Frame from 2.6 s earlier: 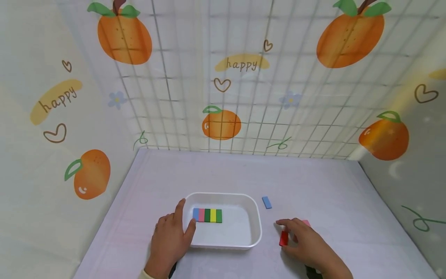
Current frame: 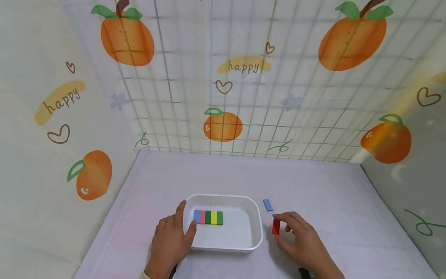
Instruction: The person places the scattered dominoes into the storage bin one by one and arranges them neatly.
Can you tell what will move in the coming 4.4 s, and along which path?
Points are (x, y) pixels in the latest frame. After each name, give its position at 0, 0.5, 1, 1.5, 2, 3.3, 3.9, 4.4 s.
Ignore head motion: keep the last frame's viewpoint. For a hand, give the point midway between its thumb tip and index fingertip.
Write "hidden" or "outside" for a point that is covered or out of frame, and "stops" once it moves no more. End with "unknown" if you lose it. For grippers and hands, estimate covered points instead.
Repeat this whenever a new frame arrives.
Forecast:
red domino: (276, 226) (272, 224) (269, 220) (267, 217) (257, 209) (237, 192) (231, 187) (224, 186)
right hand: (285, 222) (282, 221) (281, 219) (279, 215) (270, 207) (250, 192) (244, 187) (238, 186)

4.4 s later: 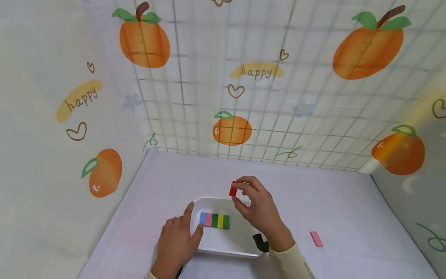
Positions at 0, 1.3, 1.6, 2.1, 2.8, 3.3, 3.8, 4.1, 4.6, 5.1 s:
red domino: (233, 190) (228, 213) (230, 219) (233, 222) stops
right hand: (246, 190) (241, 211) (243, 215) (245, 217) (245, 217) (243, 216) (239, 210) (247, 204) (269, 197) (286, 197)

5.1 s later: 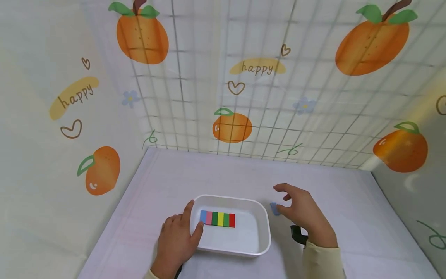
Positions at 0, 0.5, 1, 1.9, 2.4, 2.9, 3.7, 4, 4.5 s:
light blue domino: (275, 208) (275, 208) (275, 208) (275, 210) (274, 208) (274, 203) (263, 201) (252, 203) (239, 200)
right hand: (287, 194) (287, 202) (287, 205) (287, 205) (286, 203) (286, 198) (274, 198) (264, 200) (252, 200)

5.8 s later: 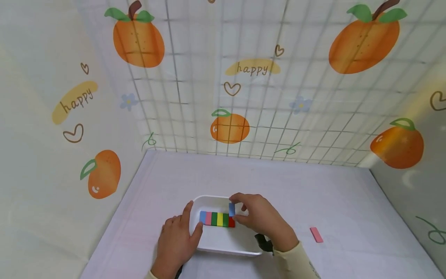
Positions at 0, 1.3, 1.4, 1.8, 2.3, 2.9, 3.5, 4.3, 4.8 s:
light blue domino: (232, 209) (238, 218) (238, 218) (238, 219) stops
right hand: (245, 207) (250, 212) (250, 212) (250, 213) (251, 214) (250, 215) (250, 207) (268, 205) (293, 218)

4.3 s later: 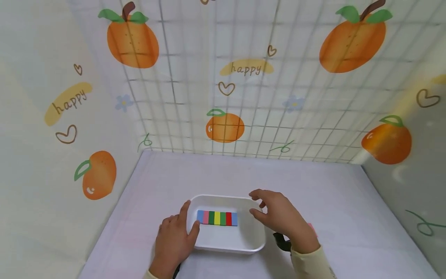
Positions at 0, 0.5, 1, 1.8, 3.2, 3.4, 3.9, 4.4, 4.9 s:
pink domino: (312, 229) (312, 229) (312, 229) (311, 229) (308, 227) (305, 225) (291, 219) (267, 201) (253, 192)
right hand: (263, 202) (288, 214) (311, 219) (318, 223) (314, 220) (310, 218) (299, 213) (276, 196) (264, 188)

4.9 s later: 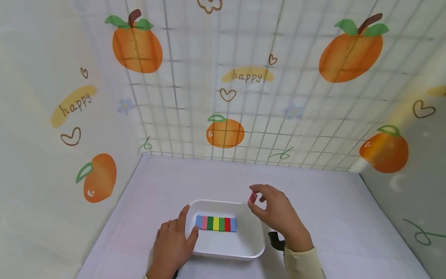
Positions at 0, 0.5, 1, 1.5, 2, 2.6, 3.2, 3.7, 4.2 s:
pink domino: (252, 198) (246, 194) (242, 194) (236, 198) (229, 210) (238, 218) (239, 223) stops
right hand: (263, 195) (256, 191) (253, 192) (246, 197) (241, 206) (248, 212) (249, 216) stops

